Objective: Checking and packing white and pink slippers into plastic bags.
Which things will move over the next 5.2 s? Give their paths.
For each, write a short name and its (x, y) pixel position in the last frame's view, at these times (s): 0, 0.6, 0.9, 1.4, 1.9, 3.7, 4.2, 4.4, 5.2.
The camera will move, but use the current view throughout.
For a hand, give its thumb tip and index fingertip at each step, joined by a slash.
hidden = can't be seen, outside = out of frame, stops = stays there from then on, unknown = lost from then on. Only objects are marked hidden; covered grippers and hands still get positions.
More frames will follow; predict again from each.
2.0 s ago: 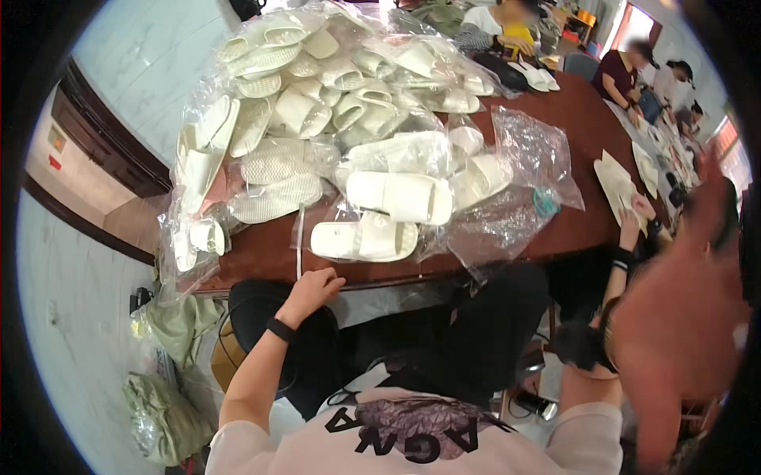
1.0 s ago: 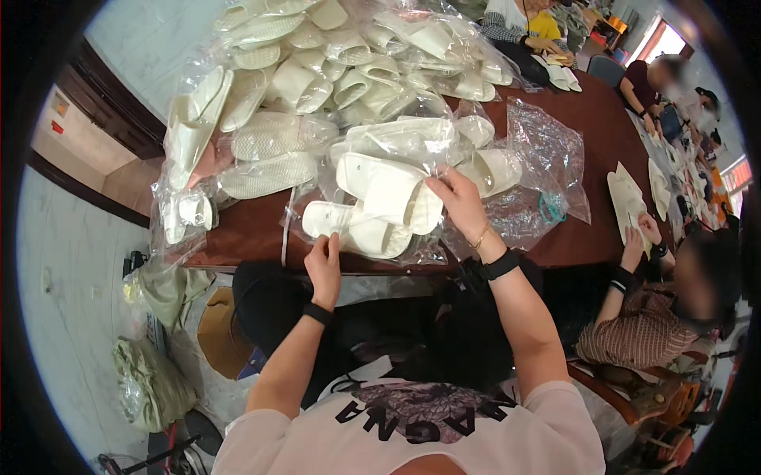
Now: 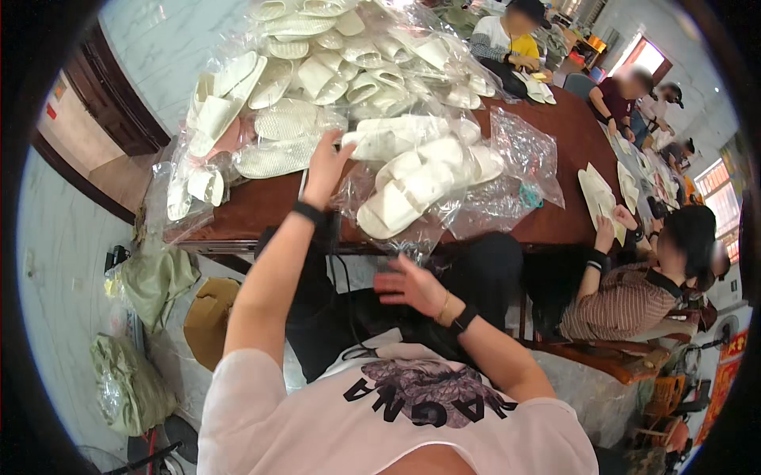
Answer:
pair of white slippers: (414, 184) (403, 187) (398, 190) (397, 200) (401, 204) (489, 195) (570, 130) (547, 139) (535, 153)
clear plastic bag: (527, 152) (527, 152) (527, 152) (527, 152) (527, 152) (527, 152) (527, 152) (527, 152) (527, 126)
left hand: (353, 150)/(343, 137) (335, 178)/(322, 162) (321, 181)/(310, 178) (324, 176)/(325, 174) (343, 191)/(340, 177) (338, 199)/(341, 188) stops
right hand: (403, 252)/(386, 262) (462, 181)/(458, 182) (440, 203)/(442, 209) (439, 219)/(442, 217) (442, 212)/(445, 213) (534, 202)/(538, 205) (602, 165)/(598, 165) (553, 181)/(557, 181) (555, 142)/(558, 140)

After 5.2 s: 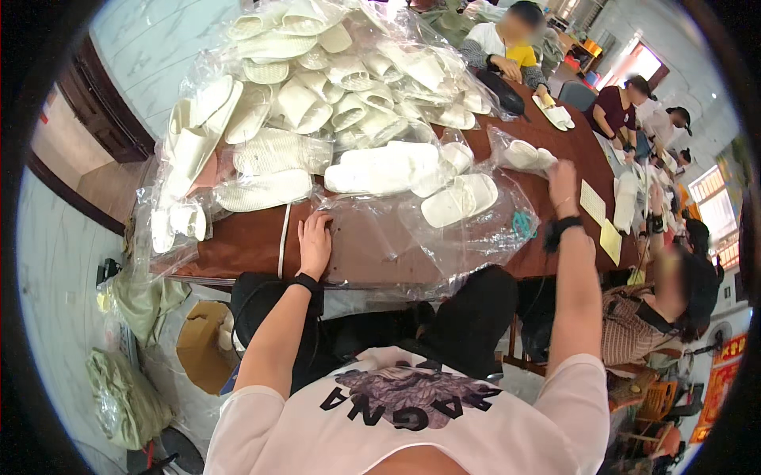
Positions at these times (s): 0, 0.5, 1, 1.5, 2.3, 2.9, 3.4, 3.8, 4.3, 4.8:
clear plastic bag: (523, 152) (512, 162) (388, 244) (381, 256) (398, 256) (398, 256) hidden hidden hidden hidden
pair of white slippers: (454, 186) (454, 186) (454, 186) (454, 186) (459, 179) (528, 155) (390, 256) stops
clear plastic bag: (470, 211) (470, 211) (470, 211) (470, 211) (473, 194) (533, 181) (394, 263) stops
left hand: (325, 230)/(329, 219) (327, 224)/(330, 218) (306, 232)/(308, 230) (328, 251)/(333, 225) (333, 254)/(333, 229) (329, 253)/(329, 230) (333, 253)/(333, 231) (327, 254)/(332, 228) stops
right hand: (552, 167)/(555, 165) (561, 113)/(553, 103) (330, 237)/(316, 233) (362, 251)/(351, 232) (481, 180)/(481, 176) (584, 132)/(561, 105) (425, 210)/(406, 201) (461, 282)/(462, 286) (463, 270)/(466, 265) (468, 303)/(458, 296)

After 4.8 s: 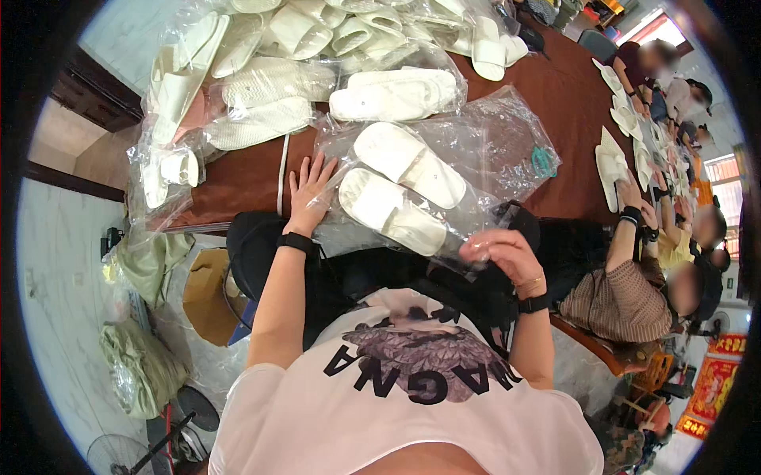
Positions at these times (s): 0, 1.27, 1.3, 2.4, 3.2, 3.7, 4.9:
pair of white slippers: (401, 189) (398, 180) (399, 177) (418, 168) (580, 119) (578, 128) (578, 128)
clear plastic bag: (410, 196) (404, 182) (404, 180) (411, 172) (427, 177) (409, 177) (391, 188)
clear plastic bag: (511, 142) (511, 142) (511, 142) (511, 142) (511, 142) (511, 142) (482, 137)
left hand: (331, 188)/(334, 160) (331, 187)/(339, 162) (332, 186)/(340, 161) (342, 170)/(339, 150) (336, 167)/(325, 156) (323, 156)/(311, 153) (321, 145)/(318, 147)
right hand: (488, 242)/(477, 233) (441, 183)/(436, 180) (441, 183)/(436, 179) (454, 166)/(461, 153) (619, 130)/(632, 128) (432, 184)/(445, 161) (512, 176)/(516, 172)

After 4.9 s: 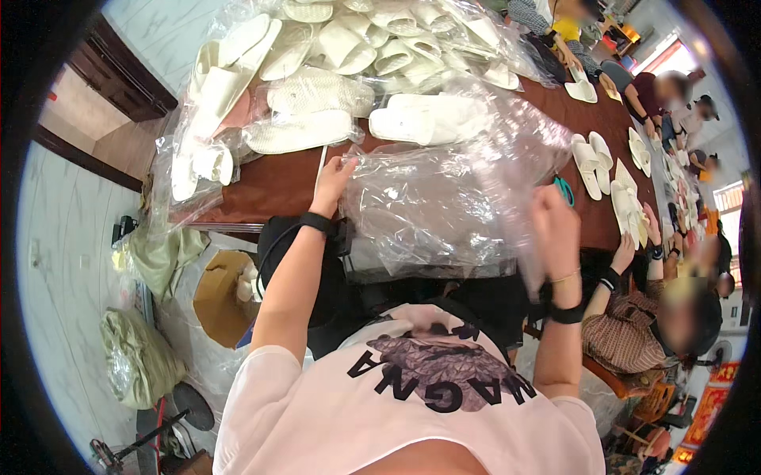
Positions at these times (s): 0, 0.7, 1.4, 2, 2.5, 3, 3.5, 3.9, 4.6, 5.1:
clear plastic bag: (514, 166) (433, 201) (426, 207) (428, 183) stops
clear plastic bag: (428, 116) (428, 116) (428, 116) (428, 116) (422, 115) (496, 115) (592, 129) (575, 121) (594, 115) (558, 75)
white slipper: hidden hidden hidden hidden (415, 126) (551, 172) (547, 195) stops
pair of white slippers: (426, 116) (426, 116) (426, 116) (426, 116) (426, 116) (488, 121) (581, 135) (579, 128) (580, 123) (559, 129)
left hand: (355, 161)/(350, 163) (355, 238)/(354, 246) (356, 246)/(343, 236) (362, 239)/(372, 196) (343, 203)/(314, 184) (343, 196)/(338, 188) (355, 161)/(341, 156) (348, 166)/(330, 145) (379, 193)/(385, 175) (413, 179)/(404, 150)
right hand: (536, 203)/(539, 199) (418, 195)/(419, 182) (392, 213)/(394, 187) (436, 185)/(437, 168) (449, 117)/(460, 92) (545, 98)/(538, 98) (613, 133)/(609, 128) (582, 135)/(594, 128) (638, 105)/(630, 100) (570, 115)/(565, 110)

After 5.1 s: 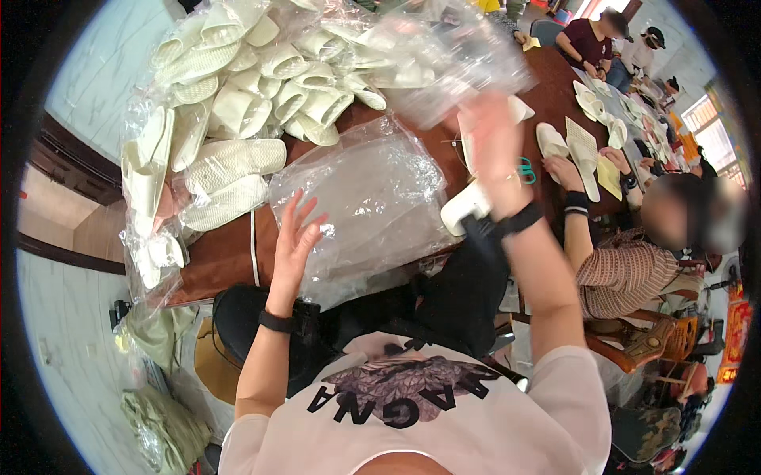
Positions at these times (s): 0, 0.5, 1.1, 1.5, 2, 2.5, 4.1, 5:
clear plastic bag: (458, 59) (351, 179) (207, 210) (236, 252) (230, 258) (309, 215) (385, 166) (385, 166)
white slipper: (466, 208) (479, 201) (505, 115) (405, 129) (359, 203) (335, 230) (340, 219) (341, 221)
white slipper: (468, 140) (468, 140) (474, 140) (393, 173) (341, 190) (375, 189) stops
teal-handled scissors: (523, 170) (523, 170) (523, 170) (523, 170) (523, 170) (523, 170) (513, 188) (512, 214)
left hand: (323, 227)/(310, 200) (290, 233)/(283, 209) (188, 272)/(180, 258) (197, 281)/(194, 271) (198, 299)/(191, 278) (221, 244)/(218, 224) (394, 243)/(391, 233) (378, 229)/(381, 231)
right hand: (480, 100)/(473, 96) (480, 189)/(484, 155) (511, 113)/(506, 101) (427, 118)/(416, 107) (381, 173)/(369, 155) (383, 128)/(382, 128) (509, 201)/(514, 182) (512, 207)/(511, 201)

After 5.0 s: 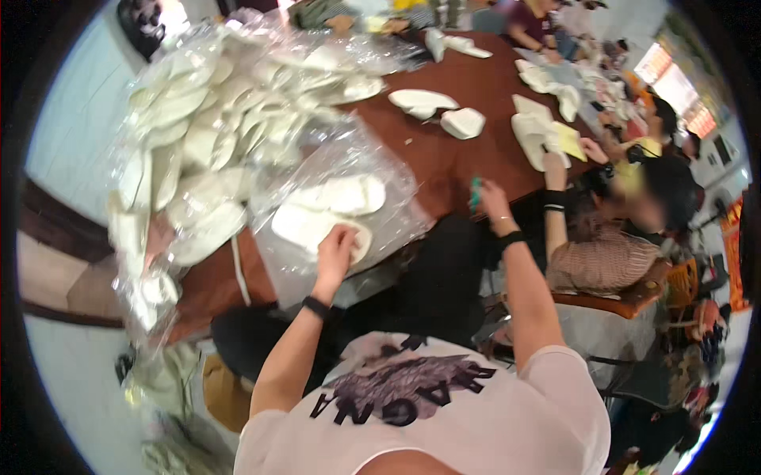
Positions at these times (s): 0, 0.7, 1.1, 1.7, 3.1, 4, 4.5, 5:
white slipper: (315, 232) (314, 230) (312, 238) (312, 238) (278, 229) (331, 282) (314, 284) (475, 77)
white slipper: (341, 196) (341, 196) (341, 196) (341, 196) (324, 255) (259, 322) (298, 295) (482, 91)
teal-handled scissors: (474, 194) (397, 223) (400, 219) (452, 190) (445, 189) stops
left hand: (350, 233)/(354, 234) (350, 229)/(357, 230) (332, 227)/(342, 224) (151, 396)/(145, 385) (290, 292)/(244, 283) (218, 304)/(237, 296) (239, 281)/(257, 263) (268, 284)/(268, 274)
right hand: (474, 188)/(473, 183) (400, 234)/(394, 206) (410, 227)/(406, 205) (446, 175)/(447, 163) (316, 239)/(309, 229) (370, 294)/(355, 292) (364, 303)/(351, 296) (485, 117)/(478, 102)

